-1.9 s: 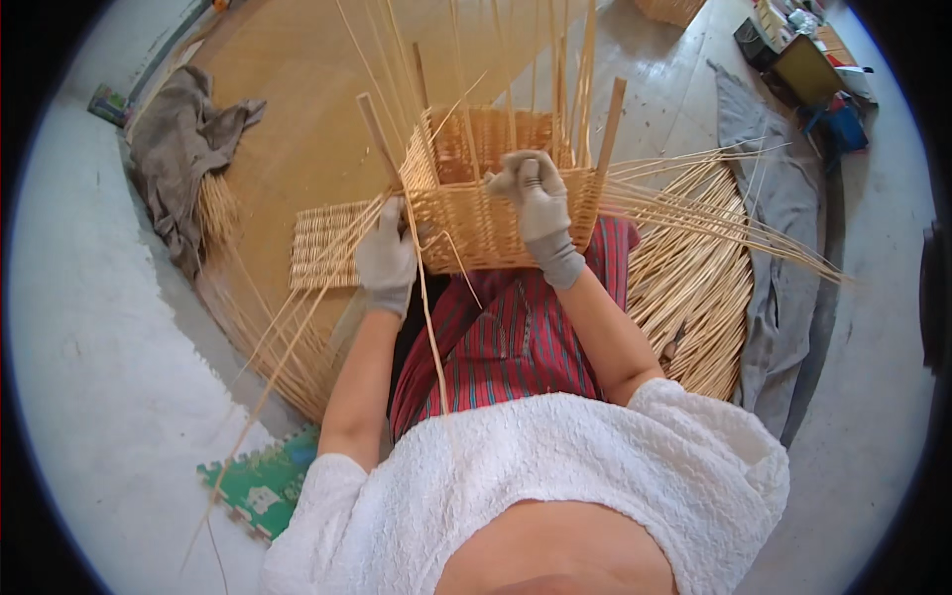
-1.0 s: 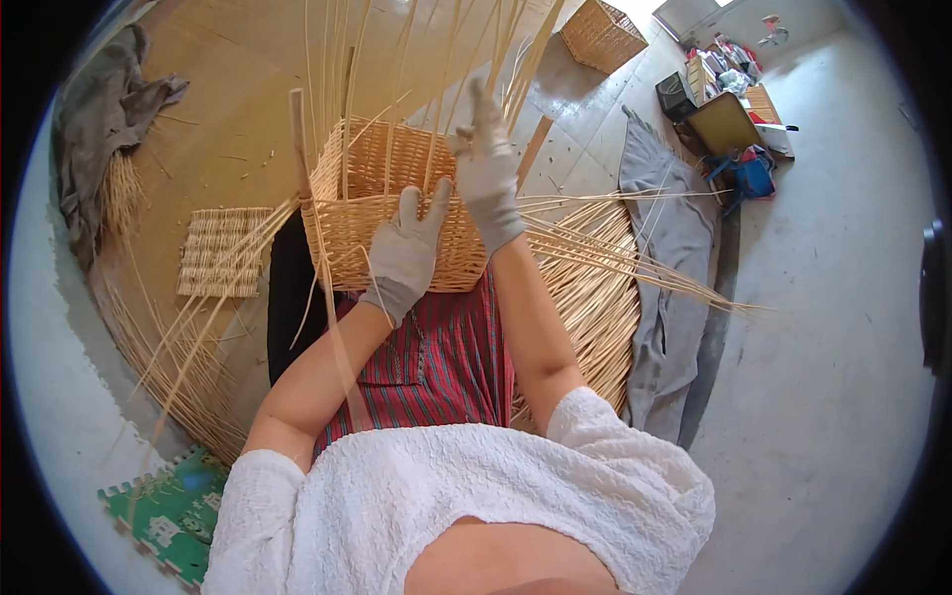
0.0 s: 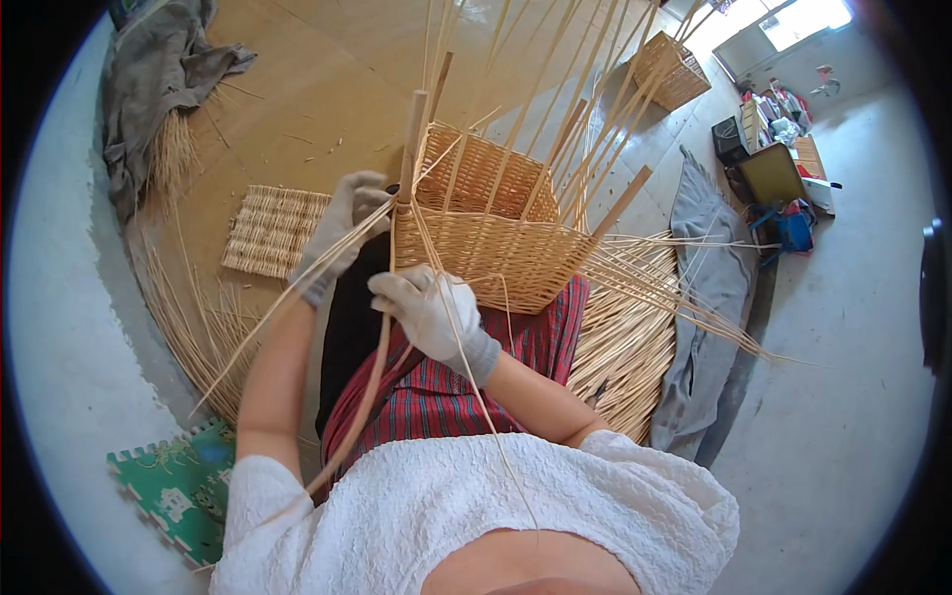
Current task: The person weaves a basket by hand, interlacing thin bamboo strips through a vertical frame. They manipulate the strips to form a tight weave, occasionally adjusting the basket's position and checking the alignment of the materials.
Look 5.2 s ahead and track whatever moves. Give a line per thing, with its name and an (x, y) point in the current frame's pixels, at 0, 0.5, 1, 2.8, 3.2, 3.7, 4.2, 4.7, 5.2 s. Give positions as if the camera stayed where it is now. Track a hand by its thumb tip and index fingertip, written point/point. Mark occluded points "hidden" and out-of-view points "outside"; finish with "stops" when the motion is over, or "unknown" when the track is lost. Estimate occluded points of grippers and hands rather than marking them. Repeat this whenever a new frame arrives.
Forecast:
left hand: (395, 213)/(392, 189) (421, 215)/(417, 199) (471, 251)/(502, 208) (442, 247)/(470, 201) (507, 250)/(528, 203) (487, 266)/(494, 233) (422, 216)/(403, 192) (427, 197)/(413, 181) (491, 246)/(491, 204)
right hand: (380, 305)/(372, 274) (456, 141)/(473, 95) (546, 187)/(553, 167) (513, 154)/(550, 113) (569, 208)/(590, 171) (537, 289)/(538, 268) (435, 271)/(429, 257) (473, 141)/(501, 92) (535, 161)/(545, 117)

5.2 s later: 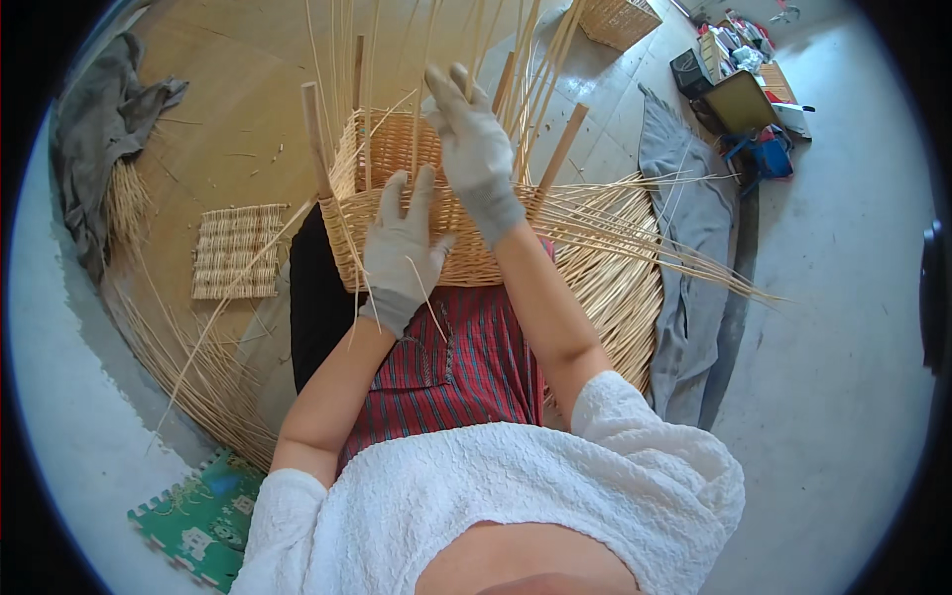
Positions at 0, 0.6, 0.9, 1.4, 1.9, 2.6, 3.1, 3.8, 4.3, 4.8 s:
left hand: (433, 227)/(420, 184) (358, 230)/(329, 203) (340, 226)/(318, 201) (333, 229)/(323, 205) (406, 233)/(394, 177) (347, 207)/(324, 187) (346, 215)/(324, 197) (336, 201)/(339, 180) (340, 191)/(336, 173) (358, 245)/(352, 239)
right hand: (460, 128)/(461, 79) (340, 138)/(394, 101) (336, 123)/(357, 101) (423, 171)/(409, 160) (423, 117)/(422, 74) (284, 292)/(261, 254) (308, 295)/(277, 275) (416, 221)/(405, 203) (441, 172)/(429, 130) (526, 280)/(515, 269)

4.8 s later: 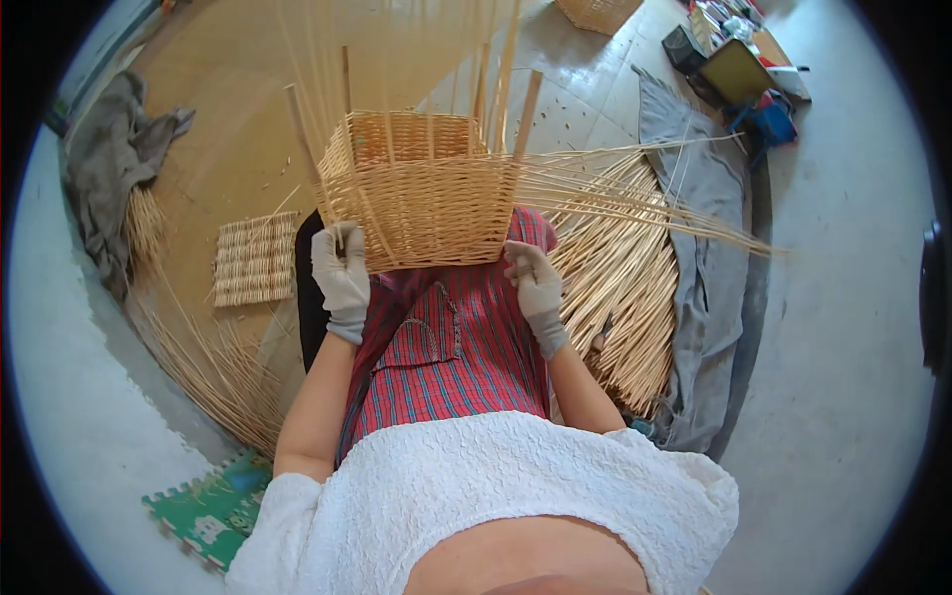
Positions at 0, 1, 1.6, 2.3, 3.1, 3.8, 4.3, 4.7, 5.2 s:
unfinished woven basket: (419, 193) (406, 206) (403, 204) (413, 186) stops
small tape measure: hidden hidden hidden hidden (444, 274) (487, 213) (589, 82) (596, 89) (584, 79)
black pen: hidden hidden hidden (415, 297) (420, 253) (430, 189) (574, 52) stops
short bamboo strip: hidden hidden hidden hidden (363, 291) (377, 218) hidden hidden hidden
left hand: (356, 229)/(351, 224) (331, 240)/(317, 229) (334, 239)/(317, 229) (395, 288)/(391, 268) (171, 269)/(135, 241) (411, 227)/(404, 220) (288, 87)/(287, 89) (185, 103)/(191, 94) (225, 155)/(216, 132)
right hand: (523, 254)/(512, 244) (415, 298)/(412, 294) (415, 312)/(410, 306) (426, 304)/(428, 282) (448, 250)/(429, 231) (459, 232)/(467, 147) (565, 78)/(583, 75) (576, 83)/(592, 83) (561, 76)/(573, 74)

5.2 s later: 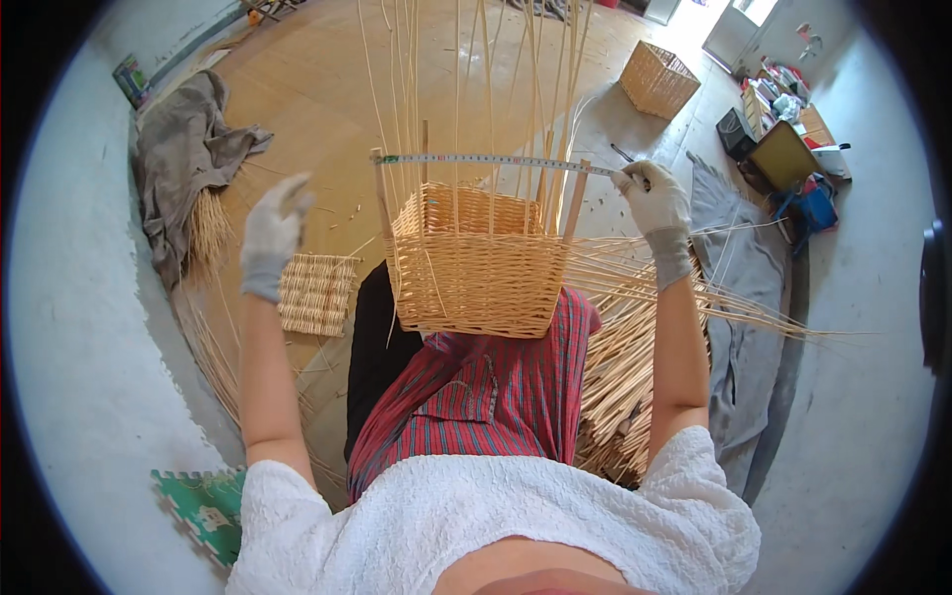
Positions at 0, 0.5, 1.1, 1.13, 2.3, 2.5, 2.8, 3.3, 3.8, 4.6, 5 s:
unfinished woven basket: (476, 265) (475, 264) (561, 278) (561, 278) (458, 271) (476, 258) (468, 228) (492, 258) (484, 244) (476, 269) (474, 270)
small tape measure: (635, 178) (631, 179) hidden hidden (522, 431) stops
left hand: (310, 200)/(303, 176) (374, 155)/(378, 145) (587, 469)/(653, 419) (588, 481)/(656, 434) (419, 169)/(438, 142) (326, 147)/(368, 140) (337, 107)/(375, 97) (409, 154)/(431, 170) (380, 161)/(402, 173) (366, 195)/(386, 196) (361, 203)/(383, 193)
right hand: (615, 176)/(627, 174) (614, 174)/(628, 176) (506, 361)/(505, 354) (498, 381)/(497, 373) (596, 194)/(598, 181) (572, 136)/(548, 146) (582, 122)/(558, 129) (582, 199)/(556, 208) (562, 182)/(549, 191) (570, 261)/(553, 264) (533, 320)/(546, 301)

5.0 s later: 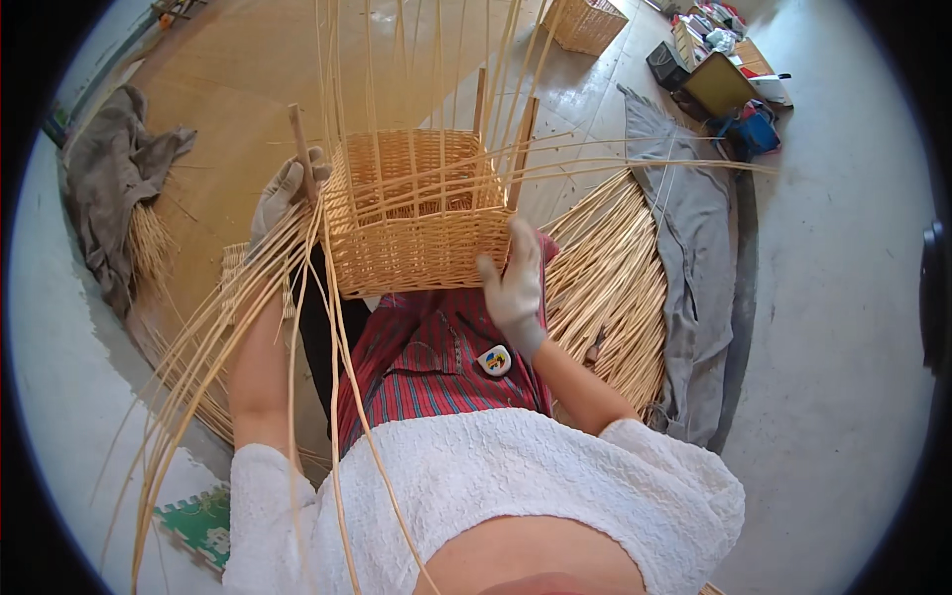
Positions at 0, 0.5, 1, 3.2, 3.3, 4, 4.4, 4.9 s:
long bamboo strip: (369, 431) (369, 431) (369, 431) (484, 192) (489, 189) (312, 83) (336, 76) (522, 156)
left hand: (292, 166)/(314, 153) (288, 177)/(303, 161) (327, 240)/(322, 233) (356, 229)/(334, 197) (356, 228)/(337, 197) (351, 207)/(349, 219) (344, 213)/(333, 204) (345, 223)/(348, 224)
right hand: (485, 255)/(495, 235) (469, 348)/(469, 341) (389, 278)/(380, 270) (469, 202)/(458, 196) (468, 200)/(458, 192) (318, 115)/(339, 97) (336, 109)/(347, 70) (431, 188)/(435, 167)

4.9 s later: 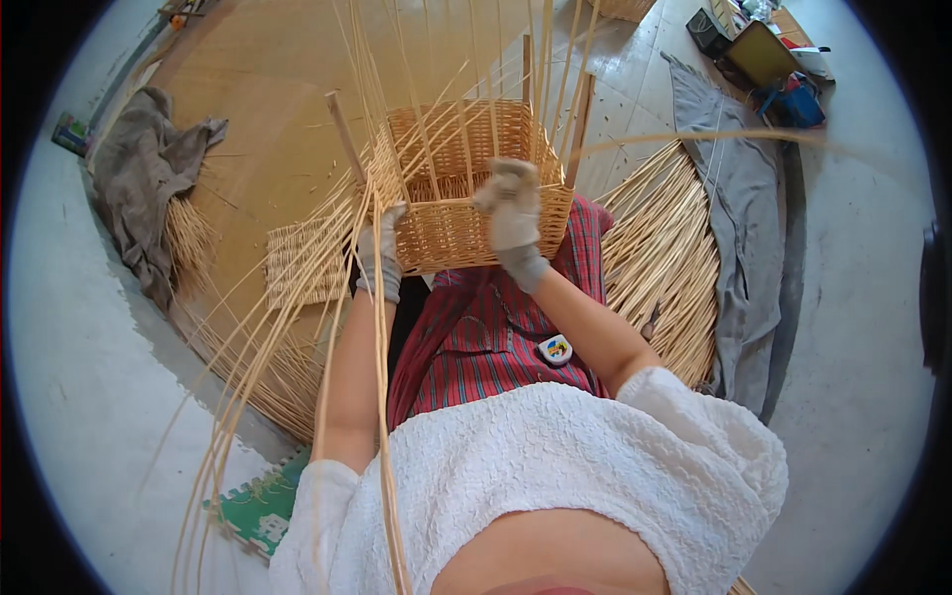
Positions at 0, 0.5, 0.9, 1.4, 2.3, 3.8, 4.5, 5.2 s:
long bamboo strip: (595, 146) (594, 187) (627, 185) (638, 204) (674, 188) (642, 187) stops
left hand: (399, 205)/(401, 205) (451, 186)/(447, 185) (461, 184)/(454, 190) (466, 159)/(453, 142) (522, 157)/(495, 131) (398, 246)/(378, 222) (434, 189)/(432, 195) (468, 178)/(464, 160)
right hand: (492, 171)/(494, 149) (520, 179)/(521, 172) (547, 182)/(544, 170) (596, 180)/(588, 177) (622, 182)/(605, 185) (412, 115)/(412, 89) (446, 121)/(440, 78) (552, 184)/(552, 171)

